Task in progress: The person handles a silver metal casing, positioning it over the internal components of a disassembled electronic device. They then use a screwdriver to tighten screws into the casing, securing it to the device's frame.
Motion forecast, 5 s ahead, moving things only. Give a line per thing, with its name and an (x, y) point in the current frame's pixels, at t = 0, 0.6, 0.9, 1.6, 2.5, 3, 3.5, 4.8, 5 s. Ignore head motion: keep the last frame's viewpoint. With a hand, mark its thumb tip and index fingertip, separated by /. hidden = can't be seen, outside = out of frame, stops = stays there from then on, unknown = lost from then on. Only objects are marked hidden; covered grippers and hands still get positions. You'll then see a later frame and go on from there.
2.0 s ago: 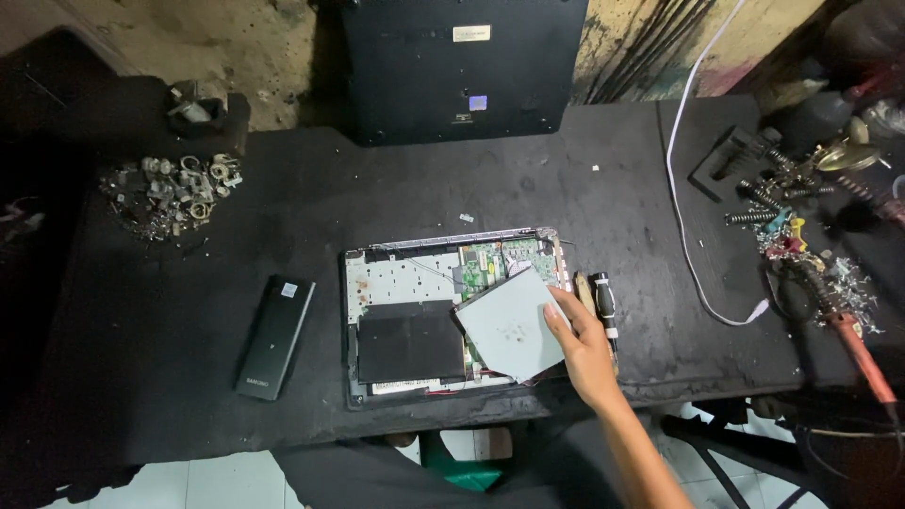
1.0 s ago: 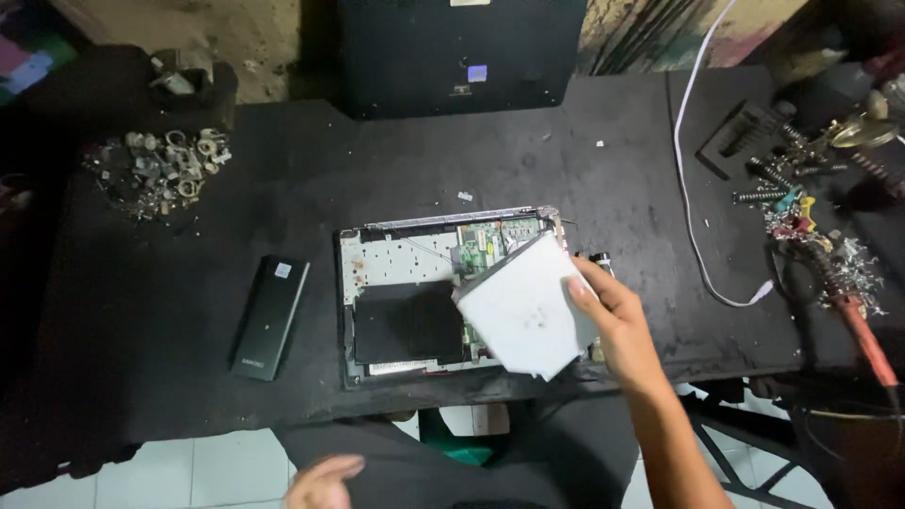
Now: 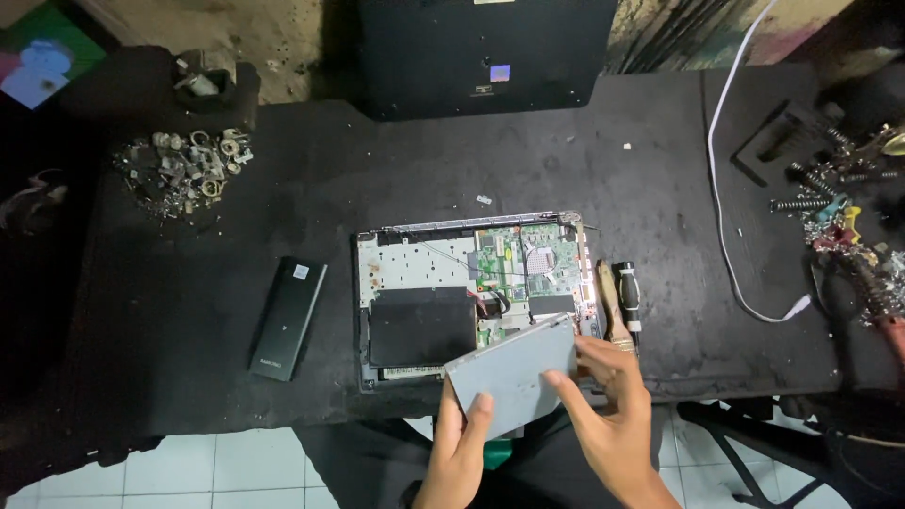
silver metal drive casing: (512, 379) (554, 439) (564, 451) (579, 467) (498, 423) (513, 439) (524, 468) (671, 315) (707, 304)
left hand: (482, 390)/(468, 355) (515, 463)/(521, 436) (517, 467)/(533, 438) (524, 488)/(542, 451) (453, 415)/(465, 407) (513, 458)/(503, 424) (522, 466)/(518, 455) (502, 444)/(495, 428) (520, 457)/(516, 452)
right hand: (554, 381)/(578, 346) (592, 429)/(634, 404) (591, 442)/(629, 410) (623, 462)/(624, 428) (550, 439)/(552, 399) (518, 456)/(520, 432) (553, 488)/(526, 457) (732, 296)/(724, 318) (781, 282)/(775, 310)

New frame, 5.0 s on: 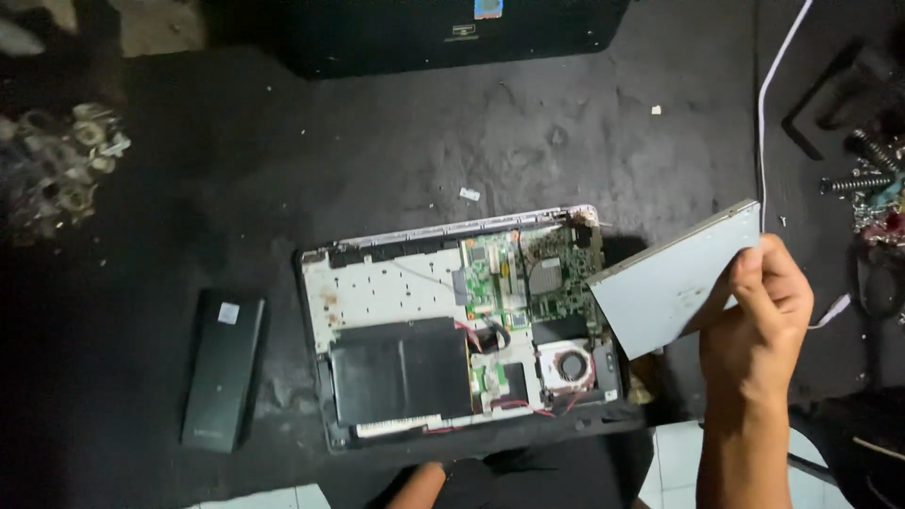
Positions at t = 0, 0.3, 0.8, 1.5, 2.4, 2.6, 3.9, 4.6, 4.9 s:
silver metal drive casing: (677, 280) (672, 276) (654, 273) (586, 298) (494, 265) (493, 260) (488, 271) (492, 267) (498, 264)
left hand: (514, 445)/(510, 440) (524, 440)/(520, 436) (520, 413)/(518, 415) (528, 455)/(546, 444) (478, 250)/(462, 232) (475, 254)/(469, 242) (467, 270)/(478, 259) (471, 262)/(480, 251) (476, 269)/(481, 255)
right hand: (744, 254)/(740, 282) (743, 252)/(733, 278) (721, 257)/(712, 285) (626, 262)/(614, 269) (513, 234)/(502, 230) (518, 233)/(505, 226) (494, 255)/(492, 247) (496, 247)/(494, 240) (502, 233)/(498, 221)

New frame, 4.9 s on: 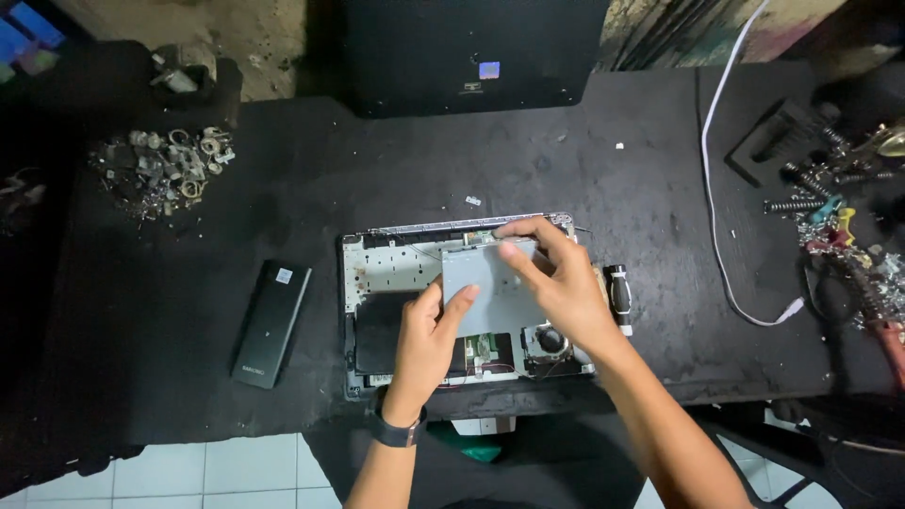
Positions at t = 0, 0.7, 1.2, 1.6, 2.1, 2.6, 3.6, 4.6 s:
silver metal drive casing: (493, 287) (503, 288) (512, 315) (486, 353) (480, 409) (493, 437) (507, 309) (451, 295)
left hand: (471, 291)/(478, 274) (478, 287)/(492, 288) (493, 338)/(489, 304) (462, 379)/(455, 335) (465, 429)/(470, 399) (481, 439)/(490, 410) (483, 314)/(480, 287) (429, 305)/(401, 264)
right hand: (500, 256)/(496, 243) (538, 246)/(533, 259) (558, 266)/(533, 282) (556, 330)/(520, 326) (561, 396)/(539, 387) (561, 417)/(539, 407) (537, 280)/(534, 277) (453, 192)/(449, 184)

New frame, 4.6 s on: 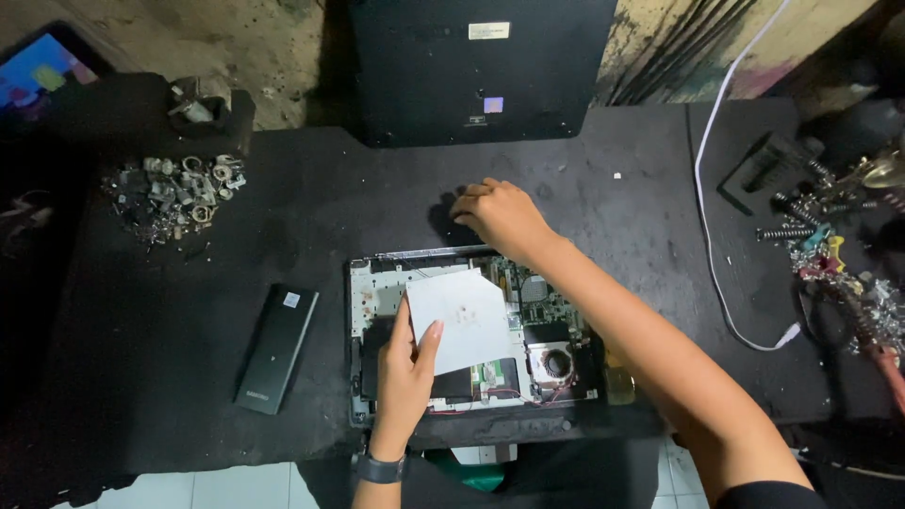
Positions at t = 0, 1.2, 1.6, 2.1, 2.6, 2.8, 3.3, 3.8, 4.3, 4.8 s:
silver metal drive casing: (460, 321) (459, 328) (462, 324) (460, 327) (448, 318) (448, 319) (447, 318) (476, 301) (487, 290) (485, 294)
left hand: (438, 331)/(409, 290) (437, 335)/(417, 293) (442, 338)/(417, 296) (439, 340)/(413, 299) (425, 335)/(399, 295) (427, 335)/(402, 297) (426, 333)/(402, 300) (449, 319)/(447, 299) (470, 331)/(455, 305) (446, 325)/(445, 302)
right hand: (459, 221)/(455, 212) (449, 232)/(452, 221) (448, 234)/(451, 228) (457, 234)/(457, 231) (540, 229)/(544, 226) (553, 227)/(553, 219) (528, 265)/(516, 249) (512, 286)/(493, 289) (519, 282)/(513, 284) (506, 295)/(500, 281)

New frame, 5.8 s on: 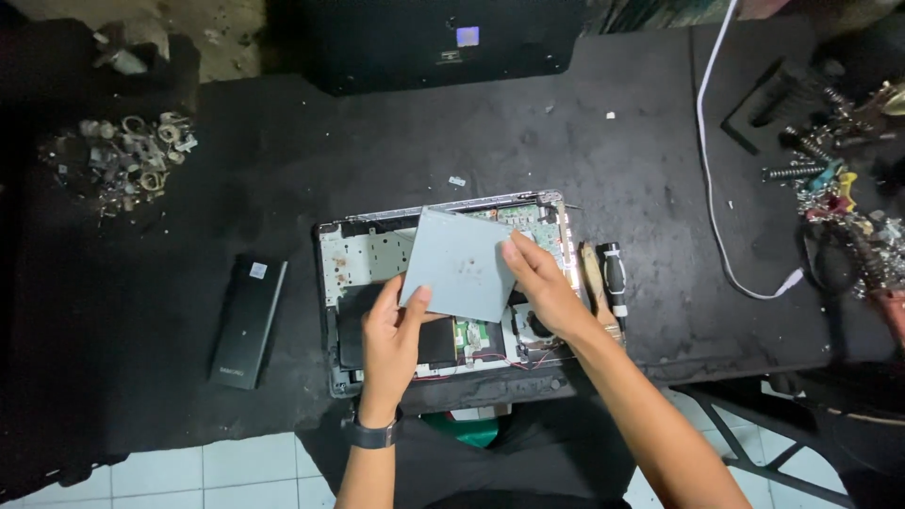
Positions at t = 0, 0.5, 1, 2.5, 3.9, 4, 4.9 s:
silver metal drive casing: (461, 266) (458, 292) (459, 296) (484, 338) (441, 301) stops
left hand: (426, 289)/(422, 266) (432, 291)/(428, 272) (440, 306)/(432, 282) (458, 346)/(462, 328) (437, 308)/(420, 271) (437, 307)/(419, 269) (448, 298)/(423, 281)
right hand: (497, 245)/(483, 220) (489, 264)/(464, 255) (498, 265)/(487, 281) (519, 330)/(500, 319) (534, 171)/(535, 166) (528, 172)/(533, 167) (482, 251)/(482, 220)

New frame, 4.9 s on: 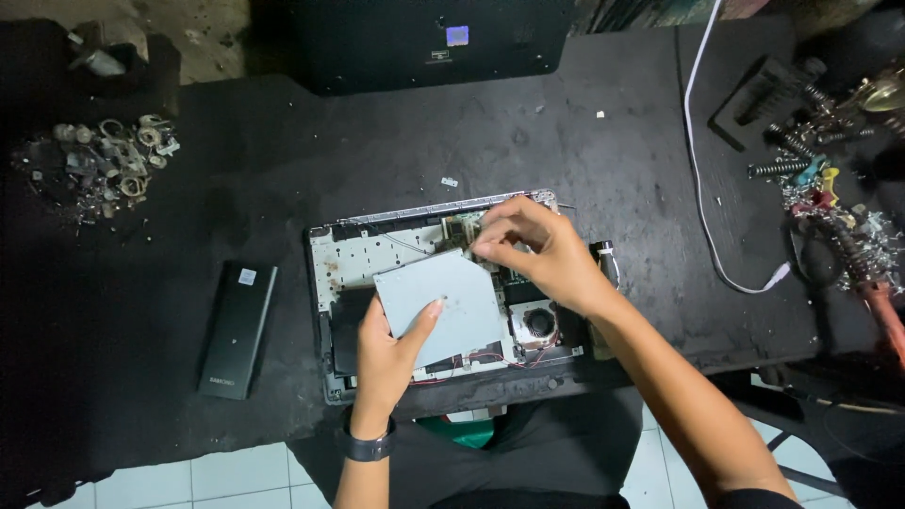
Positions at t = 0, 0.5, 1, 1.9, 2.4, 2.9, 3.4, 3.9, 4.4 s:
silver metal drive casing: (438, 308) (439, 306) (437, 305) (434, 306) (434, 385) (424, 373) (412, 323) stops
black and white screwdriver: (608, 269) (608, 269) (608, 269) (608, 269) (608, 269) (608, 269) (614, 265) (523, 215) (505, 232)
left hand: (445, 301)/(419, 284) (445, 305)/(422, 288) (442, 304)/(418, 288) (438, 304)/(415, 287) (421, 389)/(407, 370) (413, 346)/(405, 340) (407, 296)/(373, 290) (415, 298)/(380, 291) (416, 299)/(379, 290)
right hand: (479, 252)/(478, 222) (468, 262)/(490, 215) (479, 254)/(472, 246) (482, 243)/(485, 221) (482, 372)/(482, 372) (523, 344)/(510, 329) (607, 262)/(627, 217) (502, 237)/(544, 182) (484, 249)/(520, 207)

